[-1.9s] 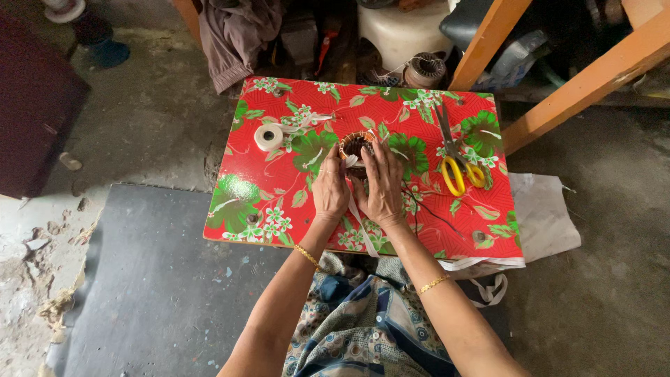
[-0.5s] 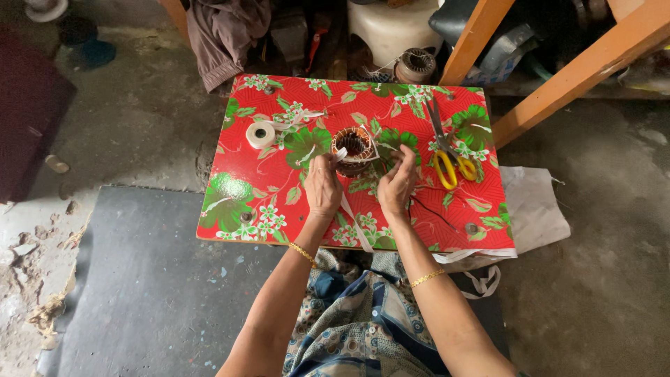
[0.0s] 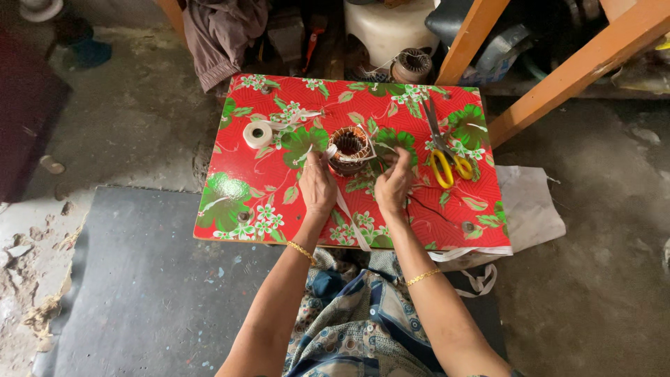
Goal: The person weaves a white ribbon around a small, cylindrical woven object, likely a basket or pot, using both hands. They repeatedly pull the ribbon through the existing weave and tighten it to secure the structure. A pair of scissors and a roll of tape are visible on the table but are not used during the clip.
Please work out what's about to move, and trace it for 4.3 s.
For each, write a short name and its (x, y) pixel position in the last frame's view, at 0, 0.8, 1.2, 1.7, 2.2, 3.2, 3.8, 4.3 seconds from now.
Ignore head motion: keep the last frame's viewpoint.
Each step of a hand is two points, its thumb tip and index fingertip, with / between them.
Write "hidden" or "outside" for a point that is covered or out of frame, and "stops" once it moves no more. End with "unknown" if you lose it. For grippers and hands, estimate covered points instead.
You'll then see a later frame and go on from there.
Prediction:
white ribbon strip: (344, 208) (342, 210) (342, 209) (342, 211) (339, 210) (340, 210) (332, 200) (347, 192)
left hand: (322, 160)/(319, 156) (318, 161)/(316, 157) (319, 160)/(315, 158) (318, 161)/(316, 157) (315, 162)/(311, 153) (317, 159)/(314, 157) (310, 150)/(310, 158) (342, 134)/(339, 141)
right hand: (394, 169)/(397, 146) (404, 158)/(400, 145) (406, 151)/(407, 145) (399, 150)/(394, 143) (412, 166)/(413, 157) (390, 159)/(395, 153) (399, 160)/(405, 155) (366, 145)/(364, 138)

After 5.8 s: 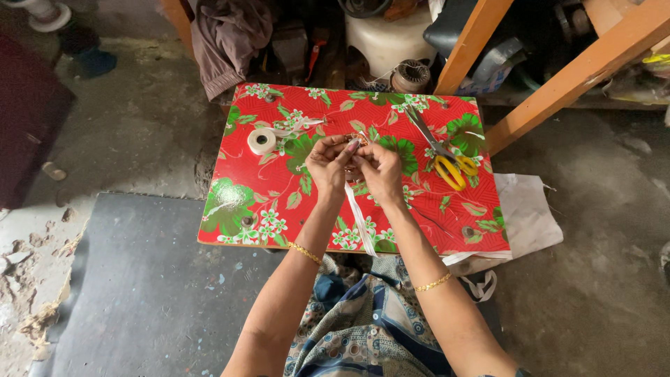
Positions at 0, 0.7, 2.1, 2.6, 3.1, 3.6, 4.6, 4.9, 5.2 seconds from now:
left hand: (351, 144)/(342, 139) (348, 140)/(338, 130) (356, 160)/(348, 145) stops
right hand: (356, 156)/(354, 154) (368, 152)/(368, 156) (367, 159)/(373, 166) (362, 162)/(368, 171) (364, 164)/(369, 172) (362, 164)/(368, 172) (359, 166)/(360, 167) stops

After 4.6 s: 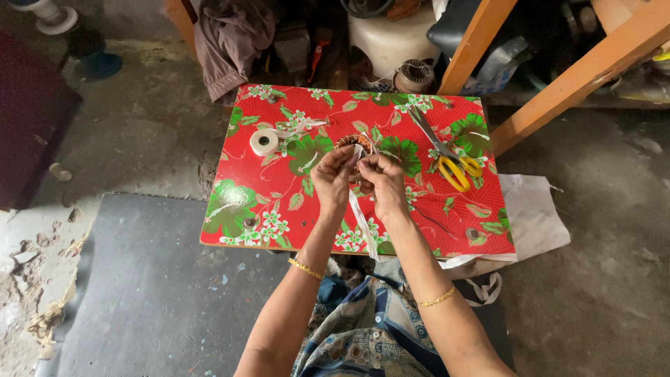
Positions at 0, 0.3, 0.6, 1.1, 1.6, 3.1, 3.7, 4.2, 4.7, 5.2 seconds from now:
white ribbon strip: (357, 209) (358, 210) (360, 210) (358, 209) (362, 206) (346, 216) (338, 214) (339, 214) (341, 213) (346, 214)
left hand: (353, 159)/(350, 148) (354, 158)/(351, 147) (354, 158)/(346, 146) (354, 166)/(355, 149) (359, 167)/(355, 149) (356, 159)/(356, 162) (358, 168)/(357, 172) (358, 167)/(358, 173) (352, 163)/(356, 163) (356, 159)/(353, 159)
right hand: (360, 165)/(361, 166) (361, 165)/(361, 167) (360, 166)/(360, 167) (366, 164)/(366, 167) (361, 164)/(368, 163) (364, 173)/(361, 171) (366, 160)/(369, 148) (366, 172)/(363, 162) (369, 161)/(367, 159) (372, 159)/(374, 169)

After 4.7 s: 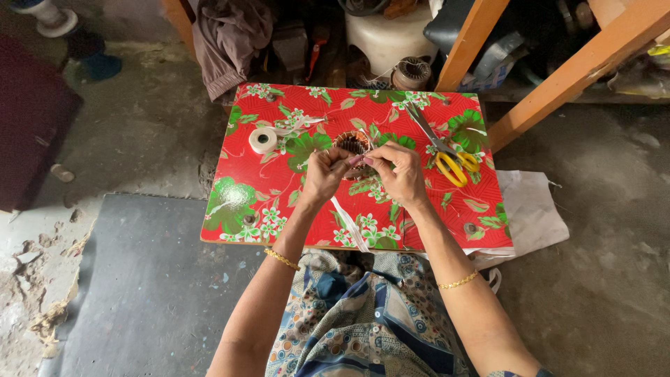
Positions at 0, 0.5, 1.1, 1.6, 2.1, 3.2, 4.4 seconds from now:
right hand: (368, 158)/(366, 157) (371, 156)/(373, 167) (363, 162)/(365, 152) (373, 158)/(373, 167) (362, 169)/(366, 156) (367, 166)/(370, 159) (372, 171)/(374, 156)

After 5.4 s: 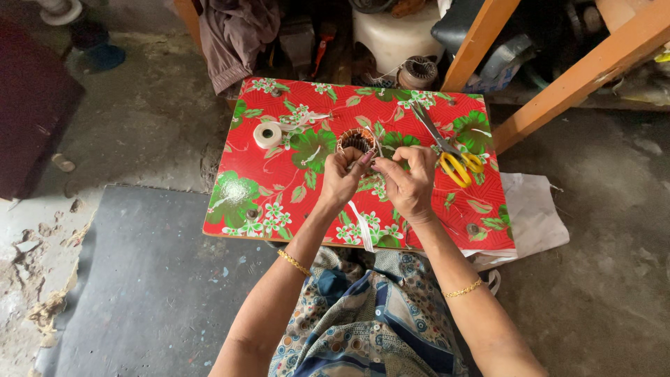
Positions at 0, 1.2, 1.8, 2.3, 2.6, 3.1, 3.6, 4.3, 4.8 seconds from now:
white ribbon strip: (356, 210) (356, 211) (355, 212) (357, 210) (355, 210) (352, 198) stops
left hand: (369, 155)/(369, 164) (367, 155)/(366, 163) (371, 158)/(369, 166) (368, 156)/(366, 163) (365, 152)/(363, 160) (351, 133)/(347, 133) (350, 131)/(346, 136) (353, 134)/(352, 137) (355, 134)/(352, 141)
right hand: (380, 167)/(377, 161) (380, 175)/(391, 158) (377, 167)/(383, 165) (382, 157)/(376, 162) (370, 168)/(381, 149) (368, 131)/(369, 141) (371, 130)/(376, 121) (363, 137)/(371, 139) (374, 126)/(380, 130)

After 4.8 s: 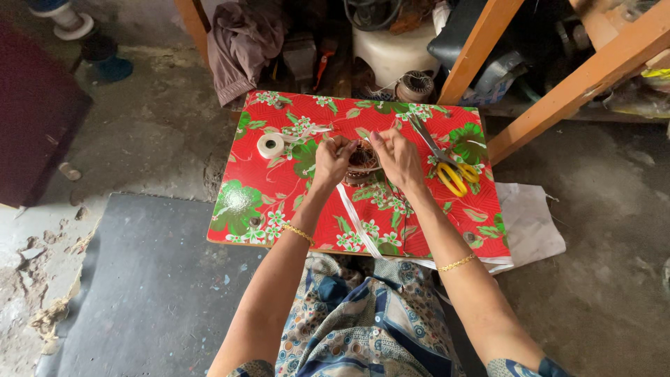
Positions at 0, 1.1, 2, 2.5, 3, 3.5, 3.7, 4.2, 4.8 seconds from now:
right hand: (372, 135)/(378, 139) (377, 142)/(373, 155) (367, 153)/(369, 146) (371, 150)/(372, 158) (368, 153)/(370, 141) (365, 151)/(369, 142) (367, 144)/(376, 151) (370, 138)/(376, 130) (365, 148)/(369, 145)

